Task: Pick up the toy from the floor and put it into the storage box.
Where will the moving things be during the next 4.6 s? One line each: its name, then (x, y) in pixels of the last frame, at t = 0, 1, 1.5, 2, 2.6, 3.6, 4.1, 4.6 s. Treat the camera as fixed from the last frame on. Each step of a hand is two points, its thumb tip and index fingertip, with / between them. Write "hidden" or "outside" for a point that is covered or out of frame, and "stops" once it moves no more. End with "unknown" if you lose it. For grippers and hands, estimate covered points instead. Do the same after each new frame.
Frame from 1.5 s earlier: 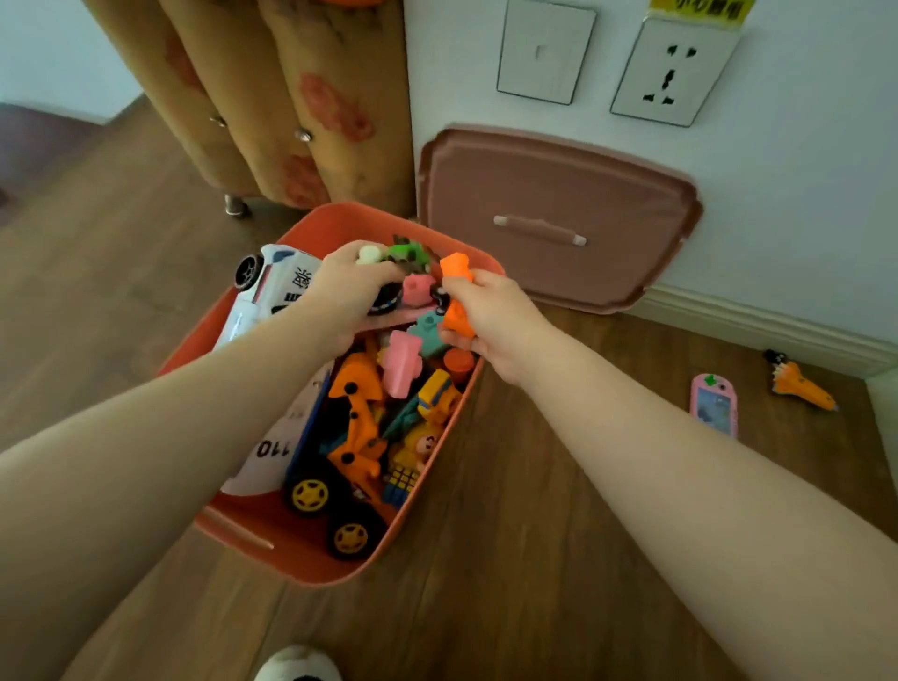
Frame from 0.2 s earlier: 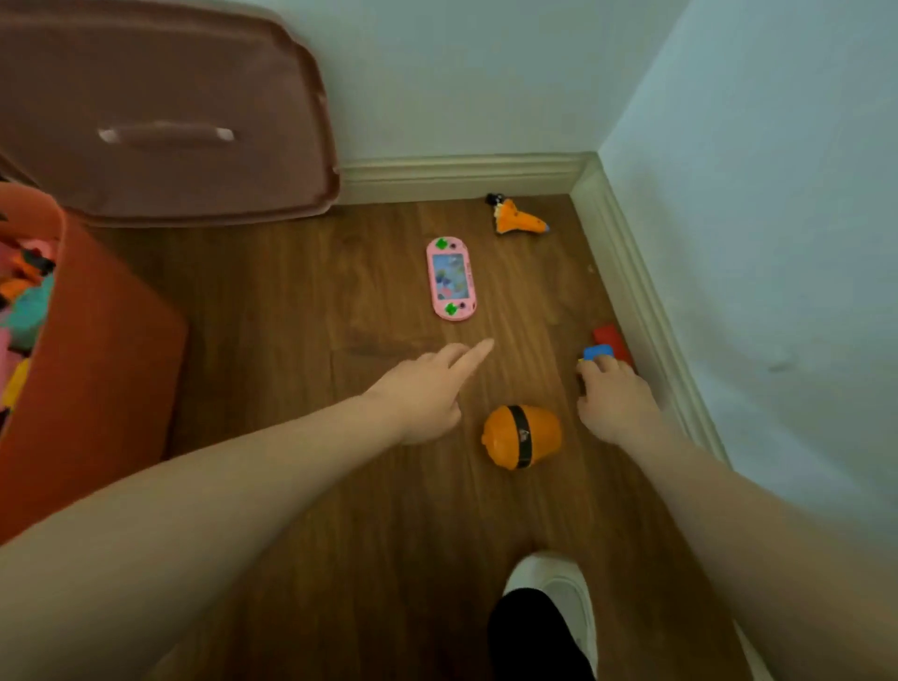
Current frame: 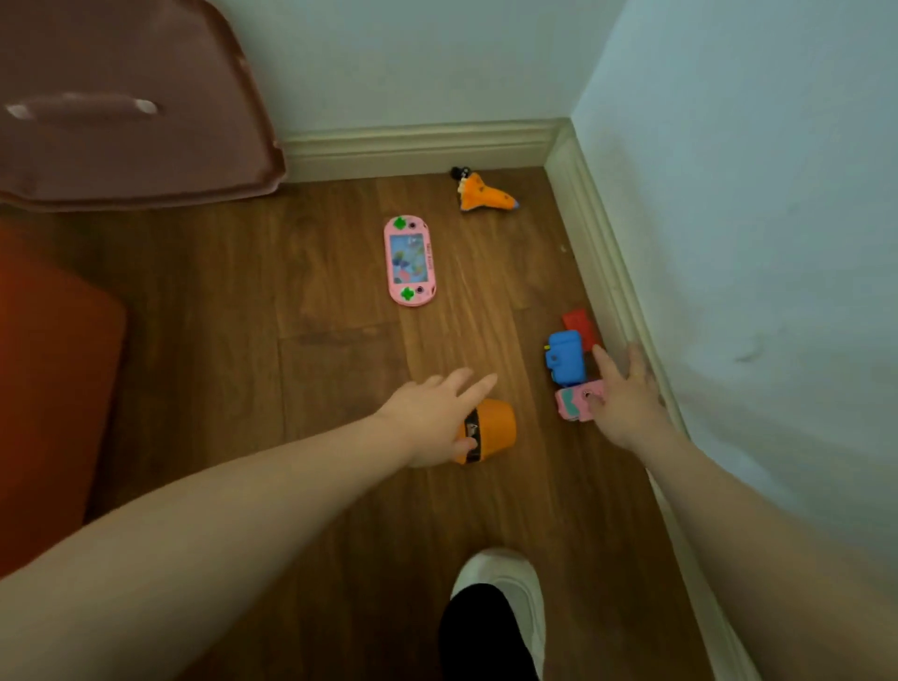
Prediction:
orange toy space shuttle: (484, 194) (484, 194) (484, 194) (484, 194) (484, 194) (484, 194) (484, 194) (466, 192)
orange toy barrel with black band: (485, 430) (405, 378) (163, 291) outside outside hidden hidden hidden
blue toy train: (565, 357) (521, 360) (223, 299) outside outside stops
pink toy camera: (579, 402) (527, 419) (261, 344) outside outside stops
left hand: (479, 436)/(501, 364) (436, 392)/(408, 324) (185, 318)/(155, 220) outside outside (408, 295)/(424, 250) (436, 279)/(439, 257) (411, 263)/(411, 225)
right hand: (589, 390)/(601, 342) (502, 395)/(501, 359) (231, 288)/(209, 284) outside outside (551, 318)/(577, 299) (534, 252)/(519, 237) (454, 199)/(465, 166)

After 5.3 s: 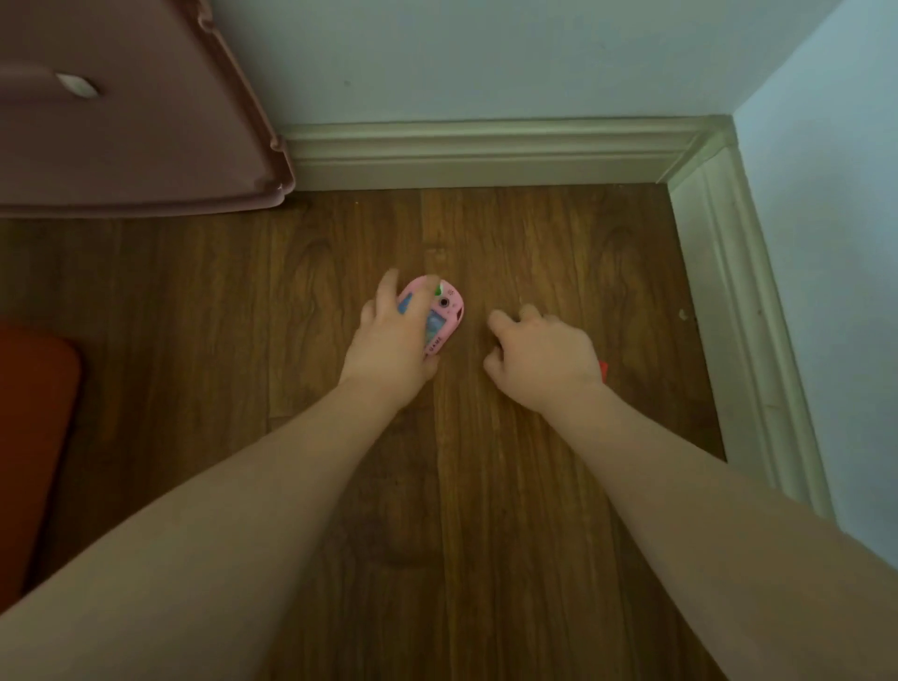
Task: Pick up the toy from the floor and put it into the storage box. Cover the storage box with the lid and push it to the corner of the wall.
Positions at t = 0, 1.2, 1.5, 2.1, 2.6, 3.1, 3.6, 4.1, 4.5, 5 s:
orange storage box: (31, 442) (31, 442) (31, 442) (31, 442) (31, 442) (31, 442) (71, 400) (168, 392) (275, 404) (282, 398)
pink handheld game toy: (428, 316) outside (37, 584) (116, 554) stops
orange toy barrel with black band: hidden outside outside outside outside outside (141, 417) stops
flat red block: (603, 371) hidden outside hidden hidden hidden hidden hidden hidden hidden
white toy police car: outside outside outside outside outside outside outside outside (12, 313) (25, 321)

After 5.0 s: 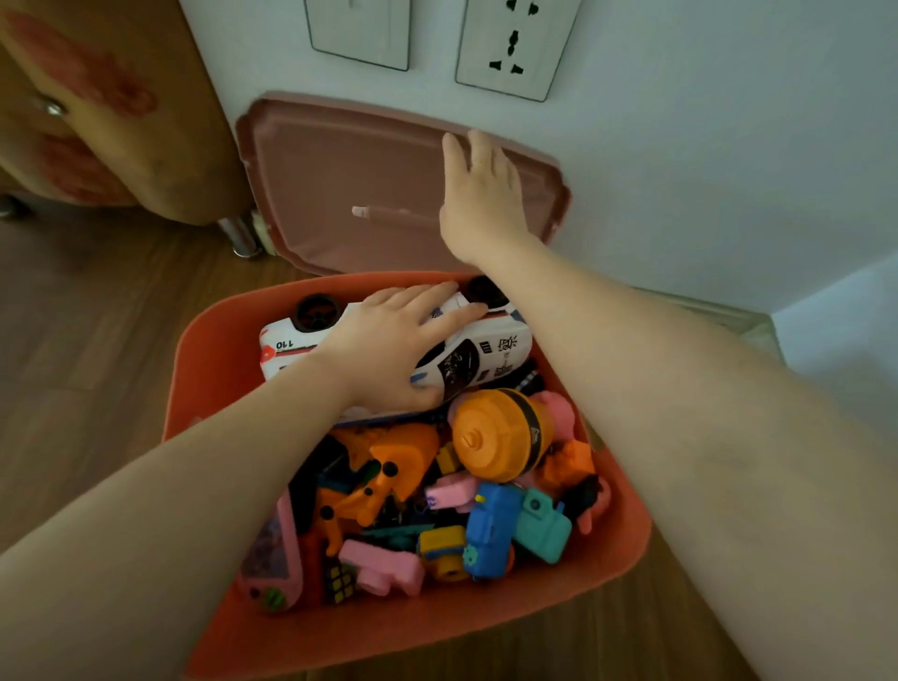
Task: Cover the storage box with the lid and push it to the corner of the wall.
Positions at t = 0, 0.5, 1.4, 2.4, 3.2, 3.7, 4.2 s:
orange storage box: (407, 470) (407, 470) (407, 470) (407, 470) (390, 525) (556, 530) (635, 471)
dusty pink box lid: (397, 197) (401, 196) (370, 357) (413, 359) (439, 357) (607, 379) (711, 342)
white toy police car: (400, 348) (430, 308) hidden hidden hidden hidden hidden
left hand: (449, 385)/(487, 294) (461, 344)/(523, 280) (283, 331)/(307, 303) (367, 412)/(389, 338) (253, 325)/(236, 336) (463, 340)/(437, 357) (585, 321)/(543, 339)
right hand: (458, 197)/(455, 125) (495, 193)/(482, 154) (429, 528)/(423, 492) (625, 410)/(619, 428) (634, 416)/(615, 424) (815, 446)/(791, 473) (781, 424)/(769, 450)

